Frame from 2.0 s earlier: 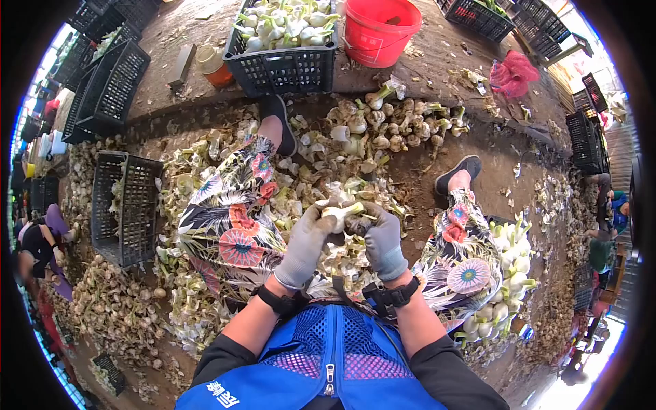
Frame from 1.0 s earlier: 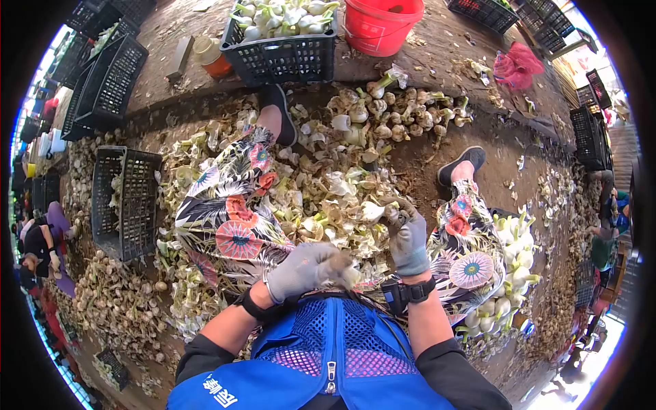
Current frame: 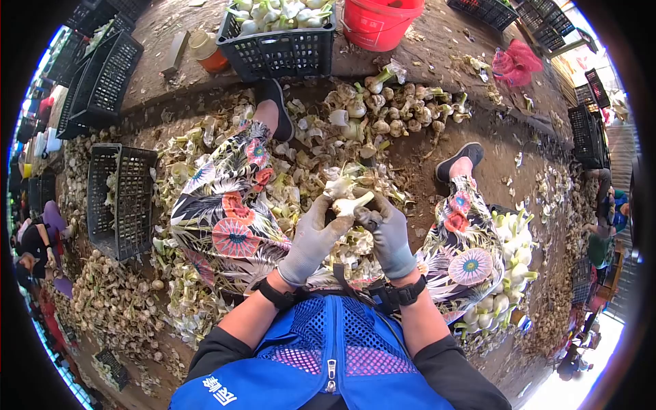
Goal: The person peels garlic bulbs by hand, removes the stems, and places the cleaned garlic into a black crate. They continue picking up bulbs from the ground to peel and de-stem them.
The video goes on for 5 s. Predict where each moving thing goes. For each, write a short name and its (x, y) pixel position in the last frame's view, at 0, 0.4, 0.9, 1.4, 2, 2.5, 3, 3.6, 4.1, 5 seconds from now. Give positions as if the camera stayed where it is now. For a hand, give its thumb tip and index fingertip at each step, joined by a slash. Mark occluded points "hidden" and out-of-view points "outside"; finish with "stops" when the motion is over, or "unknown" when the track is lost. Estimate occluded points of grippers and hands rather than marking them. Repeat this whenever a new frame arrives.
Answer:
small garlic bulb: (344, 208) (343, 231) (346, 230) (375, 212) (344, 214) (334, 214) (240, 192) hidden hidden hidden
garlic bulb with long green stem: (381, 127) (381, 127) (381, 127) (381, 127) (381, 127) (381, 127) hidden hidden (373, 126) (330, 187)
left hand: (347, 214)/(345, 196) (329, 211)/(352, 223) (338, 216)/(345, 212) (329, 234)/(325, 222) (337, 204)/(342, 202) (319, 204)/(335, 205) (214, 183)/(232, 178) (183, 145)/(199, 151) (321, 156)/(327, 155) (337, 202)/(324, 182)
right hand: (360, 208)/(357, 193) (364, 220)/(353, 206) (359, 227)/(356, 211) (398, 207)/(388, 201) (357, 212)/(348, 229) (349, 217)/(344, 224) (371, 215)/(365, 211) (382, 189)/(380, 192) (379, 136)/(377, 124) (350, 193)/(347, 191)

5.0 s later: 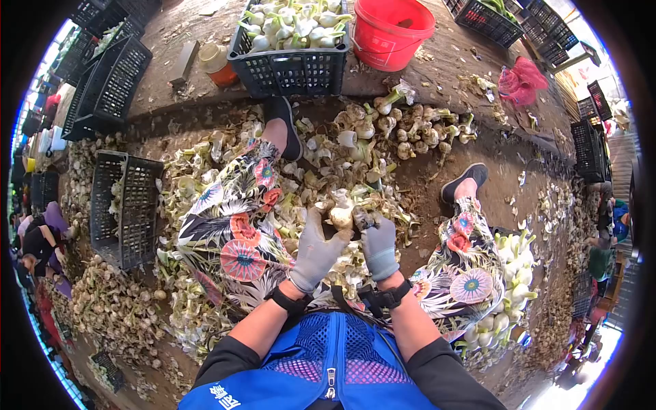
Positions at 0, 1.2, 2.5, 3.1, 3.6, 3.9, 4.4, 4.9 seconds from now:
garlic bulb with long green stem: (341, 215) (342, 258) (347, 246) (362, 255) (367, 260) (380, 246) stops
left hand: (348, 229)/(335, 208) (344, 244)/(355, 241) (341, 250)/(342, 243) (344, 269)/(343, 260) (355, 261)/(360, 249) (347, 283)/(346, 278) (344, 266)/(340, 259) (350, 261)/(346, 253)
right hand: (359, 218)/(356, 216) (365, 239)/(353, 222) (355, 260)/(361, 242) (382, 237)/(375, 237) (377, 240)/(371, 236) (392, 233)/(389, 232) (399, 233)/(396, 231) (398, 229)/(395, 229)

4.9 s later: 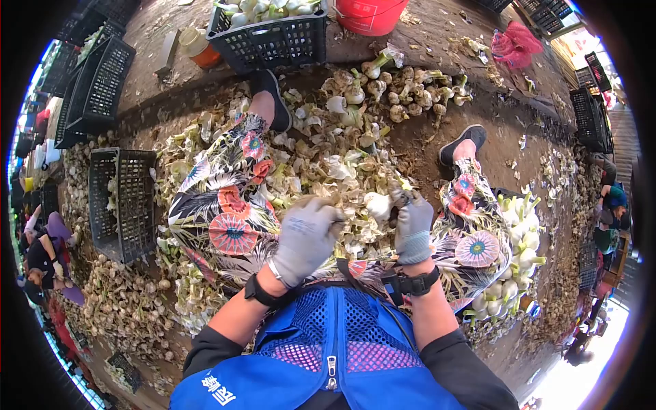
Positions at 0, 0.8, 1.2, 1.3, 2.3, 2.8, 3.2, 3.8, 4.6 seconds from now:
garlic bulb with long green stem: (378, 205) (341, 200) (329, 211) (328, 218) (381, 202) (365, 207) (364, 202) (248, 8) hidden
round garlic bulb with short stem: (398, 113) (398, 113) (398, 113) (398, 113) (398, 113) (398, 113) (398, 113) (398, 113) (340, 168)
left hand: (343, 224)/(337, 216) (350, 217)/(336, 187) (313, 192)/(334, 188) (311, 195)/(337, 200) (331, 234)/(339, 225) (368, 224)/(357, 207) (350, 214)/(347, 190) (254, 21)/(239, 16) (359, 166)/(340, 130)
right hand: (393, 189)/(389, 189) (377, 218)/(367, 202) (354, 213)/(345, 199) (354, 215)/(346, 200) (398, 195)/(387, 191) (391, 195)/(373, 189) (386, 189)/(365, 182) (401, 143)/(401, 141) (357, 148)/(355, 136)

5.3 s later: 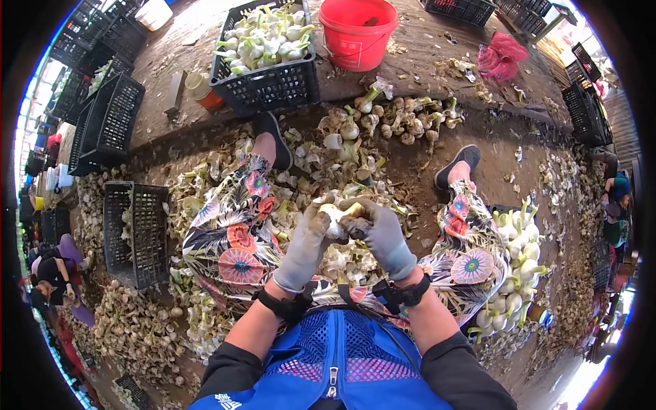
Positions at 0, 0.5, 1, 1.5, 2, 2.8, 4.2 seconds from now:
round garlic bulb with short stem: (333, 221) (341, 255) (352, 233) (340, 230) (333, 218) (325, 220) (322, 243)
left hand: (320, 212)/(337, 199) (330, 234)/(350, 240) (320, 236)/(325, 236) (332, 237)/(328, 218) (331, 228)/(325, 208) (313, 229)/(321, 209) (312, 245)/(322, 221)
right hand: (352, 220)/(345, 204) (362, 226)/(355, 212) (369, 226)/(365, 222) (359, 234)/(356, 221) (345, 231)/(343, 231) (357, 231)/(354, 225) (360, 235)/(351, 228)

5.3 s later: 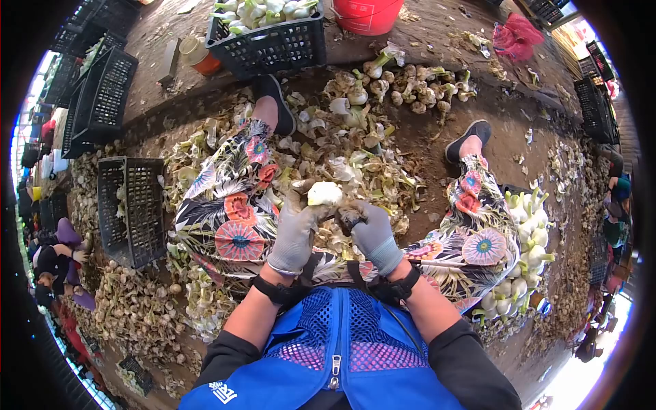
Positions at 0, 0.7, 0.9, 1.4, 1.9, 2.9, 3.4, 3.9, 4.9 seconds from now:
round garlic bulb with short stem: (325, 195) (313, 202) (311, 198) (315, 198) (291, 123) hidden hidden hidden hidden
large garlic bulb with thick stem: (358, 95) (358, 95) (358, 95) (358, 95) (358, 95) (341, 155) (347, 187) (349, 258) (365, 199)
left hand: (325, 208)/(316, 181) (298, 187)/(317, 187) (297, 183)/(317, 182) (316, 194)/(320, 182) (267, 110)/(289, 106) (355, 161)/(336, 129) (354, 186)/(352, 163) (355, 245)/(367, 245) (361, 210)/(363, 191)
right hand: (347, 214)/(344, 205) (349, 200)/(354, 180) (347, 199)/(346, 191) (350, 231)/(341, 215) (365, 214)/(363, 214) (371, 140)/(364, 134) (369, 186)/(365, 176) (360, 229)/(359, 205) (379, 221)/(387, 198)

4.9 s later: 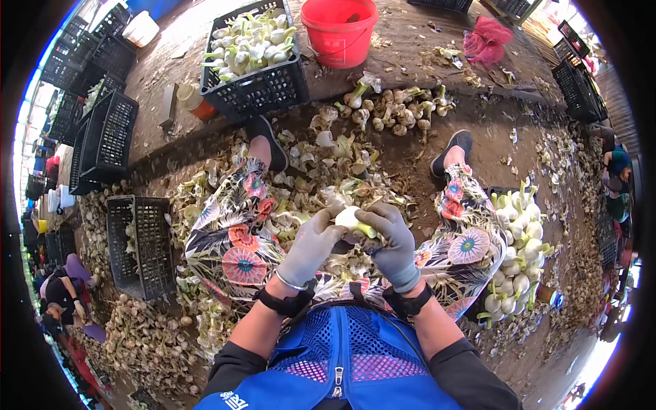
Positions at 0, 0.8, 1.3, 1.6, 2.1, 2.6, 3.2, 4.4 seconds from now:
large garlic bulb with thick stem: (350, 219) (347, 232) (333, 228) (327, 210) (321, 214) (313, 233) (303, 267) hidden
left hand: (342, 228)/(345, 211) (328, 232)/(331, 222) (330, 216)/(334, 206) (320, 205)/(316, 196) (309, 207)/(308, 204) (298, 228)/(298, 221) (277, 275)/(280, 260) (268, 98)/(280, 100)
right hand: (360, 235)/(362, 213) (362, 214)/(360, 206) (347, 194)/(341, 191) (339, 215)/(334, 229) (343, 226)/(338, 221) (348, 243)/(332, 230) (330, 278)/(321, 277) (355, 126)/(350, 118)

